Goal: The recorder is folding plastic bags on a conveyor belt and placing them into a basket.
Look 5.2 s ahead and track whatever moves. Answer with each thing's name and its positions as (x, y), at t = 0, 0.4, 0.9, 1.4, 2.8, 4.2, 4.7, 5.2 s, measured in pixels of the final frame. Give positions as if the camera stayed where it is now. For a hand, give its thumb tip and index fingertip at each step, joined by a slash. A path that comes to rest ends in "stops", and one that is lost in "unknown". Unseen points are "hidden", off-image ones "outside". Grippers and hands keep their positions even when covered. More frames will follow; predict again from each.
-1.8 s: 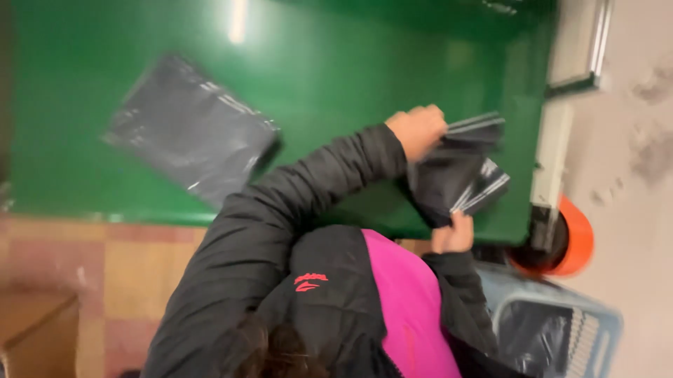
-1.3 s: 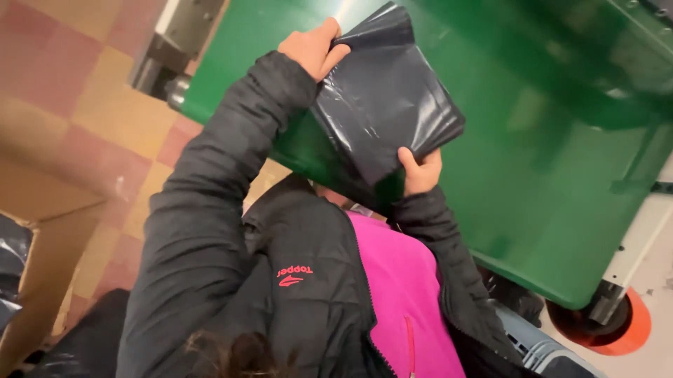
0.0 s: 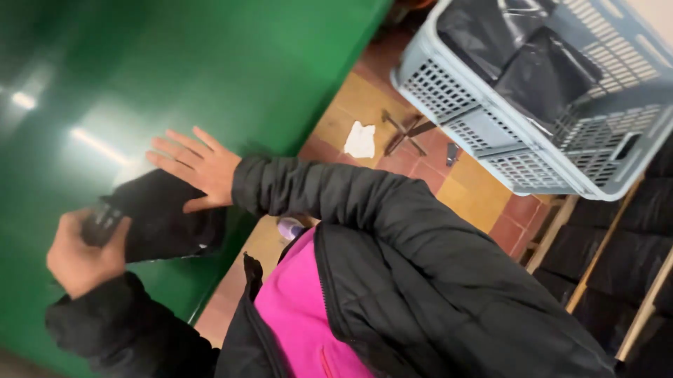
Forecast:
black plastic bag: (163, 215) (346, 61) (447, 8) (526, 7) stops
black plastic bag: (173, 236) (343, 76) (438, 22) hidden hidden hidden hidden hidden
black plastic bag: hidden hidden hidden hidden (136, 280) (63, 161) outside (91, 140)
left hand: (125, 222)/(98, 224) (305, 124)/(290, 97) (275, 178)/(262, 168) (258, 217)/(247, 214) (198, 336)/(200, 317) (79, 309)/(72, 312) (40, 238)/(3, 246) outside
right hand: (185, 207)/(150, 152) (405, 59)/(412, 33) (474, 14)/outside outside outside (44, 4)/outside unknown

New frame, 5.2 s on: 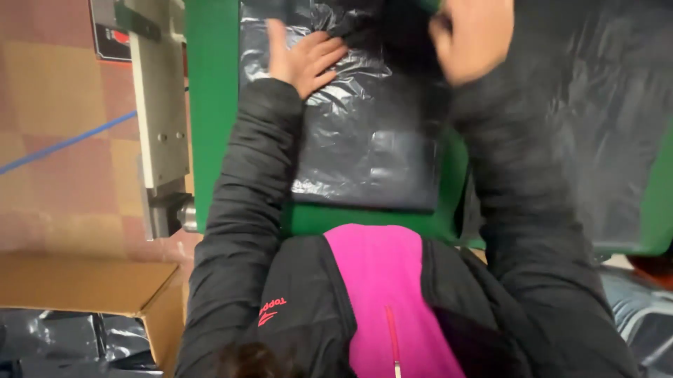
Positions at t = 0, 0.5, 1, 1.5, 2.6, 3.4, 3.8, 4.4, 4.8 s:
black plastic bag: (363, 105) (338, 143) (330, 169) (347, 162) (284, 138) stops
black plastic bag: (594, 126) (594, 126) (594, 126) (594, 126) (493, 68) (489, 42) (492, 58) (497, 83) (504, 82)
left hand: (273, 19)/(329, 29) (245, 117)/(239, 87) (260, 225)/(257, 221) (283, 122)/(290, 138) (470, 21)/(477, 3) outside (573, 1)/outside (424, 29)/(445, 30) (463, 169)/(463, 164)

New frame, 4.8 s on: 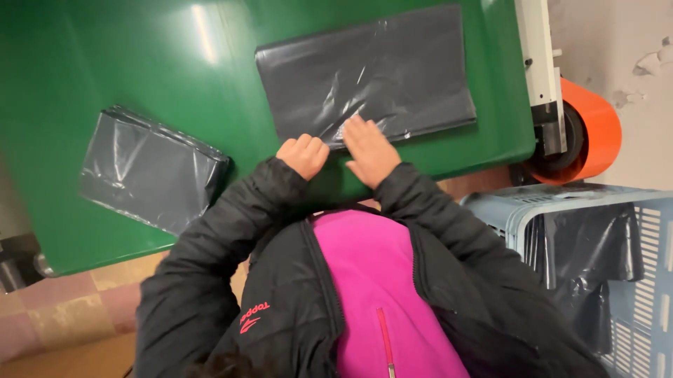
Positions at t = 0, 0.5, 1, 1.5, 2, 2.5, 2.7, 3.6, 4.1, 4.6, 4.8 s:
black plastic bag: (153, 170) (153, 170) (153, 170) (153, 170) (193, 195) (180, 201) (189, 214) (490, 274) hidden hidden hidden
black plastic bag: (366, 79) (394, 91) (382, 108) (148, 217) (135, 194) (153, 199) (182, 205) (515, 271) outside stops
left hand: (322, 161)/(321, 156) (333, 64)/(344, 76) (345, 86)/(335, 85) (121, 186)/(99, 175) (151, 156)/(124, 145) (160, 165)/(144, 151) (146, 187)/(145, 176) (257, 213)/(249, 197) (228, 231)/(222, 222) (212, 230)/(213, 228) (209, 230)/(213, 226)
right hand: (356, 162)/(349, 131) (431, 135)/(423, 130) (434, 131)/(416, 128) (281, 196)/(279, 172) (238, 186)/(245, 163) (209, 190)/(220, 137) (225, 197)/(227, 159) (521, 300)/(544, 310) (431, 216)/(435, 197) (380, 184)/(383, 176) (386, 182)/(385, 176)

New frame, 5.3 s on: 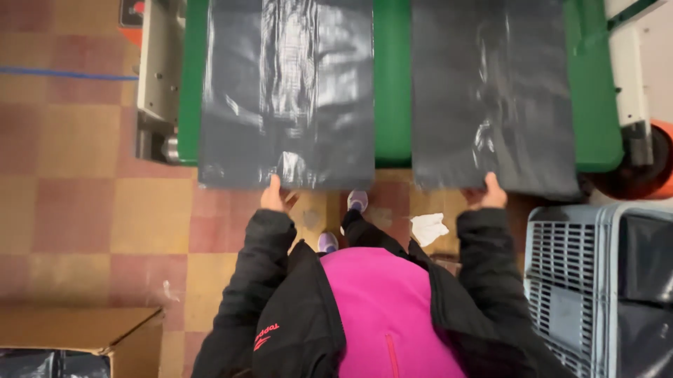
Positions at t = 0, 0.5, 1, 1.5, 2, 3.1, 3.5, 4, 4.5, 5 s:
black plastic bag: (289, 94) (269, 85) (270, 54) (302, 71) (304, 69) (279, 60) (274, 88) (271, 103) (300, 121) (259, 119)
black plastic bag: (492, 94) (505, 95) (505, 83) stops
left hand: (275, 180)/(286, 184) (235, 44)/(259, 48) (188, 83)/(160, 72) (225, 105)/(208, 108) (198, 111)/(184, 109) (288, 38)/(282, 17) (128, 9)/outside (192, 157)/(185, 131) (224, 90)/(237, 112) (209, 88)/(191, 68)
right hand: (495, 174)/(484, 166) (538, 55)/(494, 48) (342, 112)/(345, 114) (366, 20)/(372, 30) outside unknown

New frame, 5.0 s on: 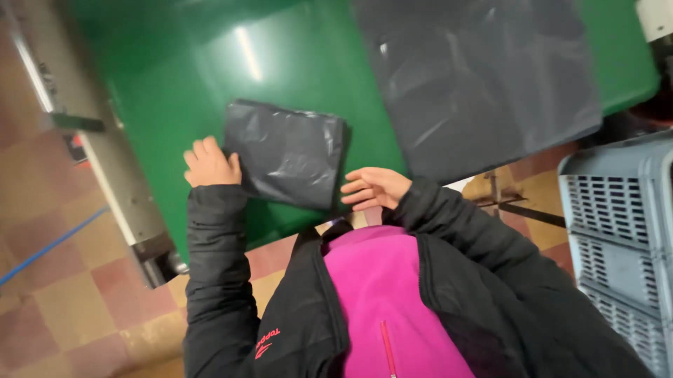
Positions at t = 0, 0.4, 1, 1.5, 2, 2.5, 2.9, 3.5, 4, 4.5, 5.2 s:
black plastic bag: (286, 152) (229, 168) stops
black plastic bag: (478, 73) (438, 52) (435, 13) outside outside outside (433, 52) (450, 74) (481, 76) (492, 63) (331, 134)
left hand: (246, 149)/(225, 137) (358, 68)/(339, 36) (382, 65)/(381, 61) outside outside outside (318, 65)/(327, 66) (400, 158)/(395, 136) (449, 78)/(454, 89) (445, 41)/(430, 33) (270, 135)/(259, 135)
right hand: (365, 166)/(353, 173) (426, 89)/(415, 80) (486, 0)/outside outside outside outside (502, 57)/(496, 46) (513, 107)/(509, 95) (488, 141)/(480, 138) (525, 95)/(503, 97) (371, 146)/(386, 120)

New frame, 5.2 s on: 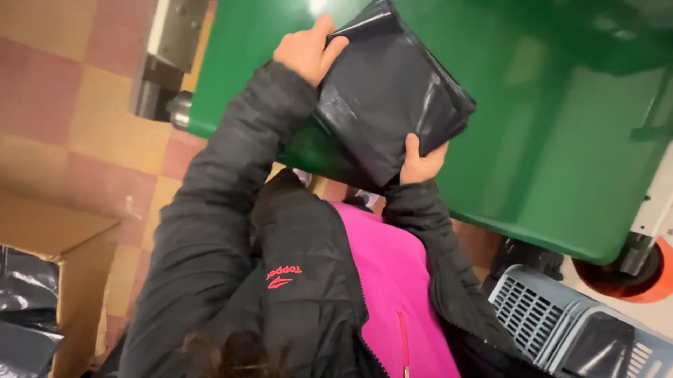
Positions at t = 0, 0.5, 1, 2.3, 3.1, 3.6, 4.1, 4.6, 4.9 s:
black plastic bag: (352, 142) (381, 106) (470, 228) hidden hidden hidden hidden hidden hidden
black plastic bag: (391, 94) (390, 96) (415, 178) (581, 336) (581, 336) hidden hidden hidden hidden
black plastic bag: hidden hidden hidden (361, 16) (345, 78) (352, 17) outside (379, 12) (383, 2)
black plastic bag: hidden hidden hidden (526, 102) (522, 141) (554, 114) stops
left hand: (348, 41)/(334, 31) (380, 82)/(357, 35) (389, 152)/(394, 139) (381, 212)/(380, 206) (273, 185)/(274, 165) outside (247, 43)/(223, 36) (281, 13)/(268, 12) (285, 0)/outside
right hand: (414, 136)/(445, 124) (353, 163)/(375, 128) (408, 186)/(465, 154) (564, 296)/(567, 291) (550, 257)/(545, 241) (492, 82)/(444, 73) (417, 105)/(416, 93) outside outside

